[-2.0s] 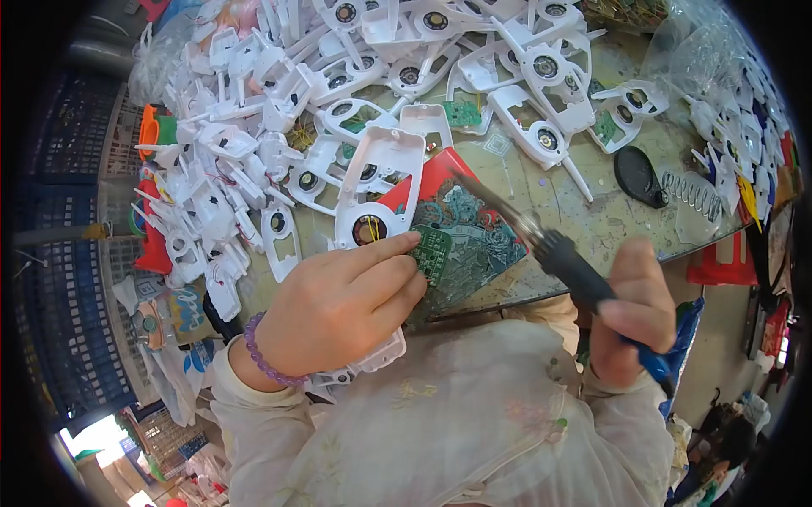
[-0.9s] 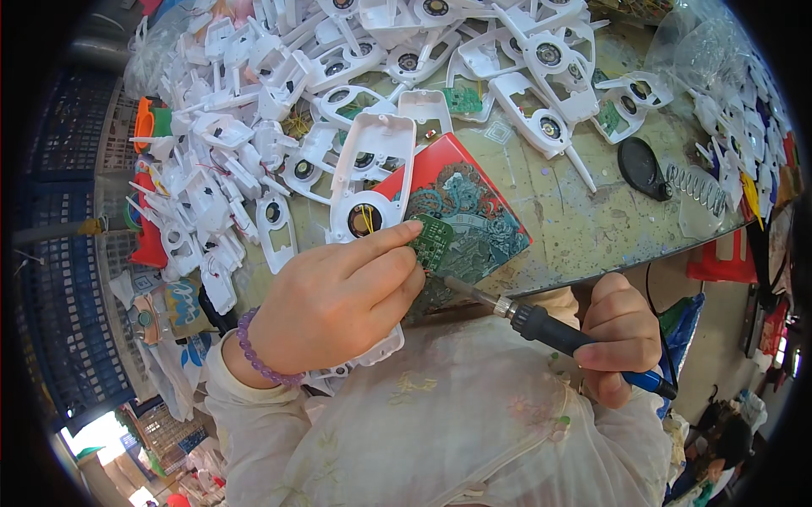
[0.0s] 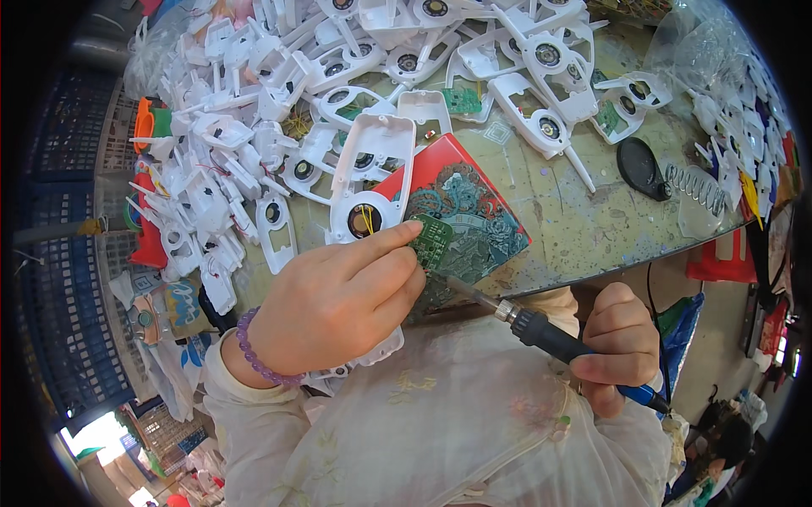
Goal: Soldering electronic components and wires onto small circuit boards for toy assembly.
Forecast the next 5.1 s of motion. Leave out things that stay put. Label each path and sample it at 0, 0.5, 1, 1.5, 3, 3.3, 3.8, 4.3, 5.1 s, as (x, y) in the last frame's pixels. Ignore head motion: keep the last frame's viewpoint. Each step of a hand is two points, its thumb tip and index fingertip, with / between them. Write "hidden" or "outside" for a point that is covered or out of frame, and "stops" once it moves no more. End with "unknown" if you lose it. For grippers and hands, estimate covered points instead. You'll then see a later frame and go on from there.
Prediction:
blue and black soldering iron: (548, 337) (546, 336) (548, 341) (757, 253) (706, 197) stops
white toy front shell with speaker: (372, 181) (372, 181) (372, 181) (372, 181) (341, 213) (293, 288) (338, 287) (347, 286) (341, 365)
small green circuit board: hidden hidden (430, 243) (423, 244) (377, 273) (353, 290) (352, 290) hidden hidden
white toy back shell with wires: hidden hidden (379, 347) (377, 341) (371, 309) (349, 298) (337, 300) (352, 296) (344, 369)
right hand: (590, 377)/(578, 366) (587, 377)/(575, 366) (590, 381)/(575, 369) (766, 330)/(765, 291) (373, 169)/(368, 149) (354, 300)/(304, 287) (374, 336)/(337, 305) (393, 328)/(353, 313) (433, 362)/(408, 353)

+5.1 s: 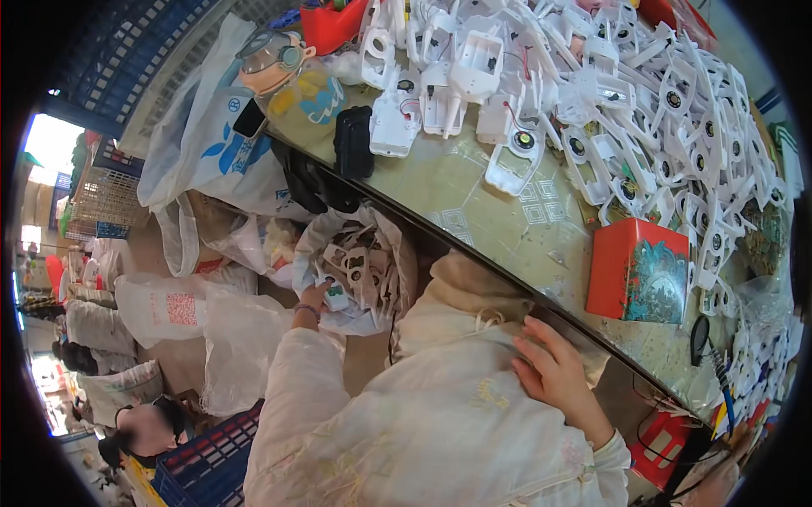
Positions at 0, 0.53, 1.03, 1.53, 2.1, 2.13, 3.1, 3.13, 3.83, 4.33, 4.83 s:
white toy front shell with speaker: hidden hidden hidden hidden hidden hidden hidden hidden hidden (628, 154) (708, 161)
white toy back shell with wires: hidden hidden hidden hidden hidden hidden (646, 338) (639, 348) (579, 276) (567, 256) (570, 263)
left hand: (328, 280)/(326, 286) (340, 235)/(306, 226) (459, 315)/(458, 305) (459, 298)/(456, 291) (511, 265)/(519, 253) (507, 232)/(516, 220) (631, 274)/(634, 263) (632, 282)/(636, 270) (573, 241)/(575, 238) (567, 240)/(566, 234) (620, 225)/(630, 157)
right hand: (515, 363)/(515, 341) (569, 372)/(572, 362) (571, 357)/(575, 354) (576, 364)/(577, 361) (605, 371)/(613, 364) (611, 368)/(618, 362) (622, 345)/(655, 301) (617, 349)/(644, 309) (668, 230)/(667, 217) (622, 168)/(631, 151) (720, 182)/(697, 153)

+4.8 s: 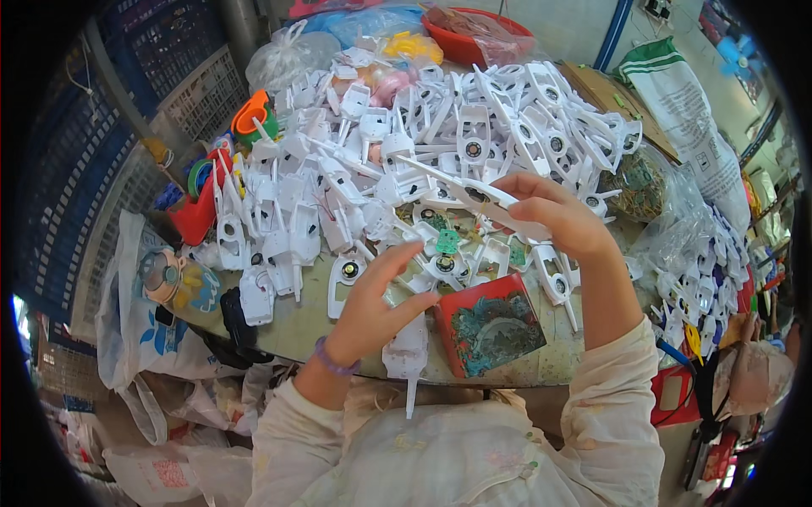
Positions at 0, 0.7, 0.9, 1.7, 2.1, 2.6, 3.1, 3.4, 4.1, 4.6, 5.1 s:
white toy front shell with speaker: (488, 205) (509, 300) (520, 301) (517, 290) stops
small green circuit board: (447, 242) (467, 332) (472, 339) (506, 350) (509, 336) (500, 335) stops
white toy back shell with wires: (406, 345) (406, 345) (406, 345) (406, 345) (403, 344) (400, 344) (402, 393) (438, 373) (431, 377) (443, 388) (438, 381)
left hand: (435, 305)/(421, 246) (462, 346)/(462, 312) (465, 352)/(467, 316) (376, 326)/(366, 337) (381, 322)/(378, 324) (349, 331)/(354, 327) (416, 352)/(415, 344) (436, 367)/(436, 361) (441, 354)/(441, 344) (455, 367)/(465, 359) (449, 363)/(462, 355)
right hand: (511, 213)/(489, 196) (530, 292)/(517, 281) (526, 323)/(521, 308) (505, 360)/(513, 340) (504, 340)/(514, 319) (474, 406)/(473, 396) (437, 421)/(429, 412) (477, 378)/(471, 351) (481, 364)/(511, 333) (484, 378)/(491, 358) (488, 358)/(510, 334)

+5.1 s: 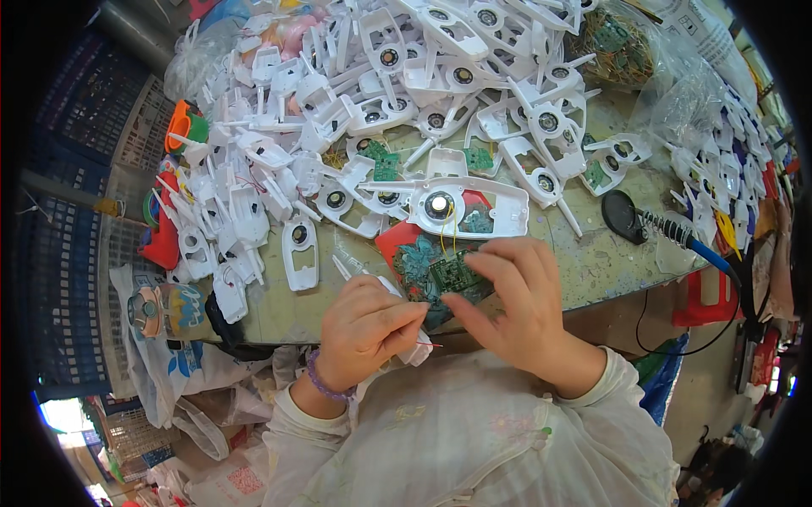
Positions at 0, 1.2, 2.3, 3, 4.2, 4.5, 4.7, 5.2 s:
blue and black soldering iron: (680, 237) (680, 237) (704, 324) (558, 357) (534, 370) (542, 370) (541, 369) (492, 256)
white toy back shell with wires: (406, 340) (406, 348) (413, 352) stops
left hand: (414, 315)/(420, 306) (417, 311)/(432, 297) (428, 314)/(436, 307) (425, 317)/(436, 308) (432, 318)/(438, 307) (433, 317)/(439, 306) (430, 317)/(438, 305) (427, 323)/(437, 309)
right hand: (458, 301)/(472, 268) (479, 284)/(480, 250) (739, 354)/(733, 346) (606, 425)/(602, 386) (558, 438)/(569, 414) (566, 442)/(573, 413) (572, 441)/(577, 410) (475, 340)/(481, 299)

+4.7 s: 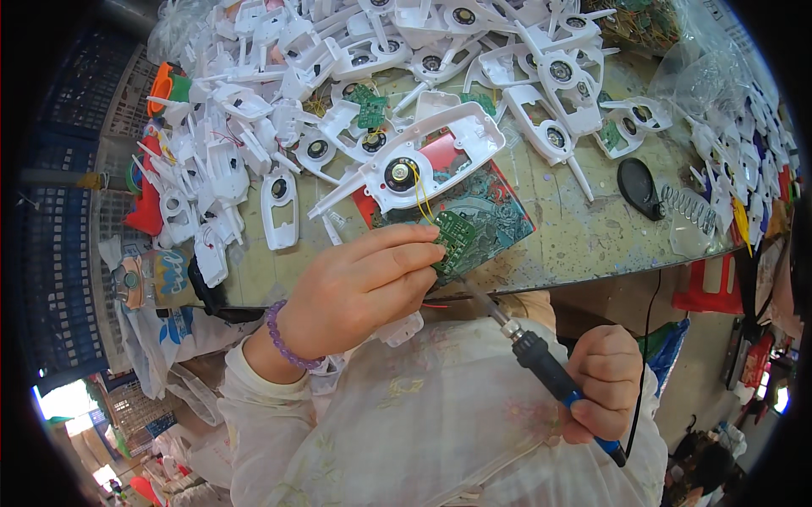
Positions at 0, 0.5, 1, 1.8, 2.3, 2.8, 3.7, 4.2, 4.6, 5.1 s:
blue and black soldering iron: (543, 364) (493, 217) (475, 216) (472, 215) (473, 215) (474, 209) (476, 205) (505, 213) (528, 219) (584, 276)
white toy back shell with wires: (396, 324) (398, 324) (383, 280) (389, 303) (387, 317) (388, 327) stops
left hand: (417, 284)/(426, 271) (414, 290)/(425, 275) (416, 317)/(408, 310) (375, 276)/(371, 262) (407, 270)/(414, 248) (413, 278)/(423, 265) (420, 277)/(428, 267) stops
right hand: (568, 442)/(577, 407) (468, 314)/(477, 268) (465, 309)/(477, 269) (465, 306)/(474, 263) (467, 307)/(480, 259) stops

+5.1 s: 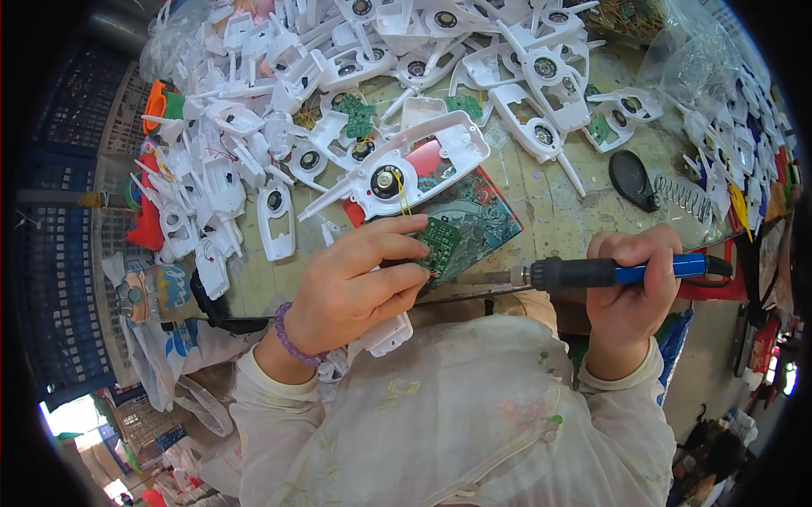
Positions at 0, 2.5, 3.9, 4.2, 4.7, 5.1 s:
blue and black soldering iron: (574, 273) (574, 324) (695, 209) stops
white toy front shell with speaker: (414, 166) (414, 166) (383, 167) (294, 197) (268, 279) (301, 273)
small green circuit board: (438, 246) (442, 250) (397, 246) (342, 245) (325, 261) (362, 257)
white toy back shell with wires: (386, 331) (389, 335) (387, 309) (342, 301) (333, 305) (366, 304)
left hand: (415, 280)/(420, 273) (418, 284)/(426, 277) (386, 281)/(381, 276) (342, 281)/(334, 278) (325, 298)/(315, 289) (363, 293)/(353, 281)
right hand: (669, 258)/(627, 261) (641, 367)/(620, 333) (422, 127)/(439, 123) (354, 164)/(352, 131) (324, 315)/(294, 305) (359, 317)/(333, 313)

